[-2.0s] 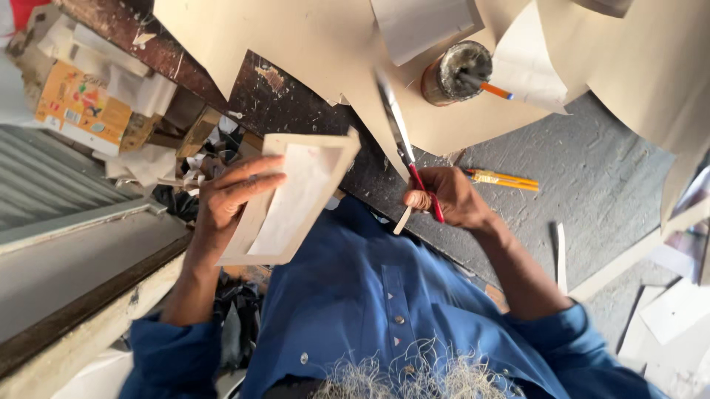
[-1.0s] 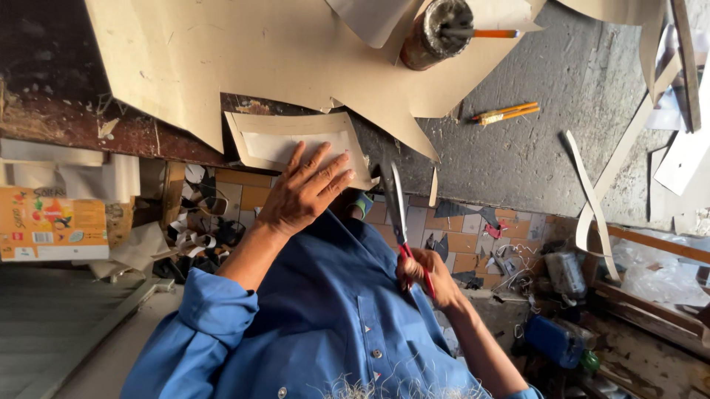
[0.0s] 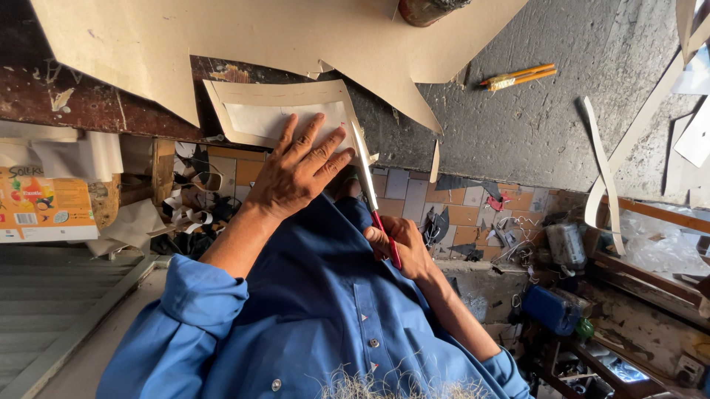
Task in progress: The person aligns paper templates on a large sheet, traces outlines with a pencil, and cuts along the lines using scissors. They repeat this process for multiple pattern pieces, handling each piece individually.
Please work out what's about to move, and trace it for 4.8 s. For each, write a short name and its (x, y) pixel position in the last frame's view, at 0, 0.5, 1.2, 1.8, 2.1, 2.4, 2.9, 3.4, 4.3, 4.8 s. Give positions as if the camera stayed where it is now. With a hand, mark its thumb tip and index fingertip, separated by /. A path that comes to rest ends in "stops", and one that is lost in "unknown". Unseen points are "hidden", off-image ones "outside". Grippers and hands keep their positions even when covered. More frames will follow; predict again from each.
red-handled scissors: (373, 206) (368, 201) (364, 186) (428, 141) (379, 156) (366, 197) (363, 188) (368, 185) (374, 160) (379, 166)
small cardboard piece with white paper pattern: (283, 120) (290, 130) (294, 139) (337, 122) (280, 96) (280, 64) (287, 68) (295, 66) (326, 104) (335, 153)
left hand: (333, 165)/(349, 153) (336, 175)/(354, 163) (337, 188)/(351, 176) (309, 198)/(299, 162) (305, 137)/(301, 117) (294, 129)/(283, 106) (301, 139)/(294, 109) (303, 145)/(300, 110) (335, 180)/(338, 139) (324, 152)/(323, 89)
right hand: (368, 232)/(378, 246) (361, 226)/(370, 243) (352, 213)/(361, 229) (375, 171)/(386, 179) (355, 211)/(360, 209) (369, 268)/(373, 248) (355, 269)/(366, 240) (349, 256)/(371, 247) (344, 227)/(363, 241) (353, 250)/(349, 237)

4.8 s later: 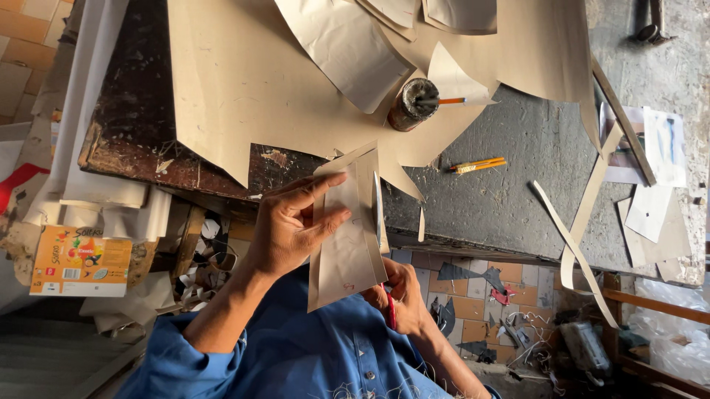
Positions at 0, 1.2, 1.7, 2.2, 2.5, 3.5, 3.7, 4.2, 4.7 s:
red-handled scissors: (380, 238) (434, 240) (524, 213) (522, 158) stops
small cardboard piece with white paper pattern: (346, 227) (350, 239) (366, 205) (478, 186) (490, 81) outside stops
glue can: (413, 104) (413, 104) (413, 104) (413, 104) (413, 104) (545, 61) (568, 78) (627, 47) (627, 47)
orange-handled glue brush: (443, 101) (443, 101) (443, 101) (443, 101) (443, 101) (570, 76) (589, 91) (610, 62) (610, 62)
left hand: (345, 213)/(344, 174) (353, 220)/(327, 155) (379, 182)/(377, 175) (471, 182)/(463, 174) (427, 222)/(426, 218) (278, 111)/(289, 124) (284, 110)/(281, 109) (413, 185)/(418, 172) (440, 196)/(447, 192)
right hand: (367, 290)/(362, 288) (412, 273)/(413, 271) (500, 231)/(504, 235) (524, 222)/(516, 217) (538, 128)/(531, 128) (515, 79)/(566, 68) (543, 92)/(600, 80) (572, 151)/(524, 120) (501, 171)/(468, 149)

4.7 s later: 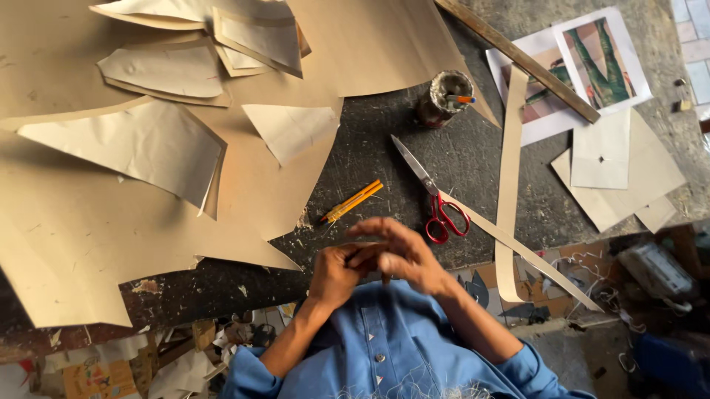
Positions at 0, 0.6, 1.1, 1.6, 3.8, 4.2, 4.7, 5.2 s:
glue can: (444, 99) (444, 99) (448, 145) (439, 115) stops
orange-handled glue brush: (459, 99) (472, 115) (543, 164) (521, 197) (503, 91) stops
small triangular white paper template: (287, 130) (287, 130) (287, 130) (301, 140) (185, 231) (265, 238) (289, 192) (282, 192)
left hand: (369, 262)/(375, 254) (390, 201)/(377, 161) (467, 172)/(440, 111) (324, 166)/(302, 137) (175, 265)/(176, 262) (269, 262)/(267, 257) (288, 223)/(293, 211) (279, 228)/(277, 208)
right hand: (385, 258)/(363, 223) (459, 114)/(472, 109) (562, 160)/(531, 166) (546, 181)/(523, 194) (471, 165)/(470, 153) (361, 197)/(364, 195) (334, 180)/(344, 158) (325, 181)/(329, 156)

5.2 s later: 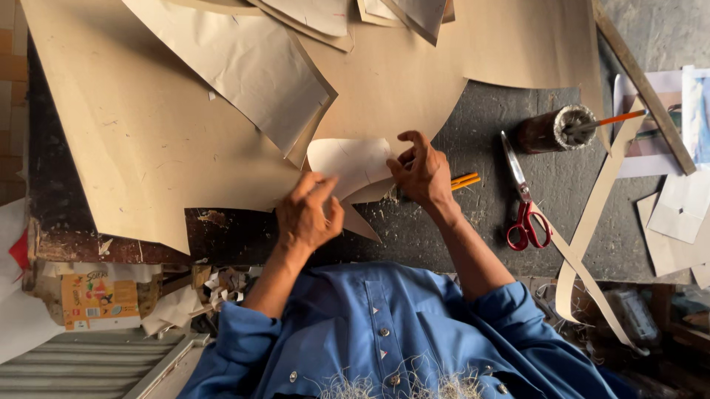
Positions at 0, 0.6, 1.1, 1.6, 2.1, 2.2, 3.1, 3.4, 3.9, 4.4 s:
small triangular white paper template: (349, 163) (341, 162) (342, 164) (342, 163) (344, 162) (344, 162) (345, 157) (346, 159) (353, 159) (364, 152)
left hand: (332, 198)/(335, 177) (329, 189)/(311, 161) (325, 182)/(305, 151) (330, 193)/(304, 152) (327, 175)/(290, 138) (319, 169)/(283, 136) (298, 140)/(288, 139) (297, 142)/(288, 135) (362, 192)/(329, 144) (367, 181)/(335, 136)
right hand: (390, 162)/(402, 137) (389, 160)/(404, 142) (390, 164)/(404, 148) (388, 164)/(405, 147) (415, 144)/(415, 144) (413, 143)/(412, 146) (393, 157)/(407, 142) (397, 164)/(412, 144) (363, 196)/(380, 145) (498, 188)/(480, 158)

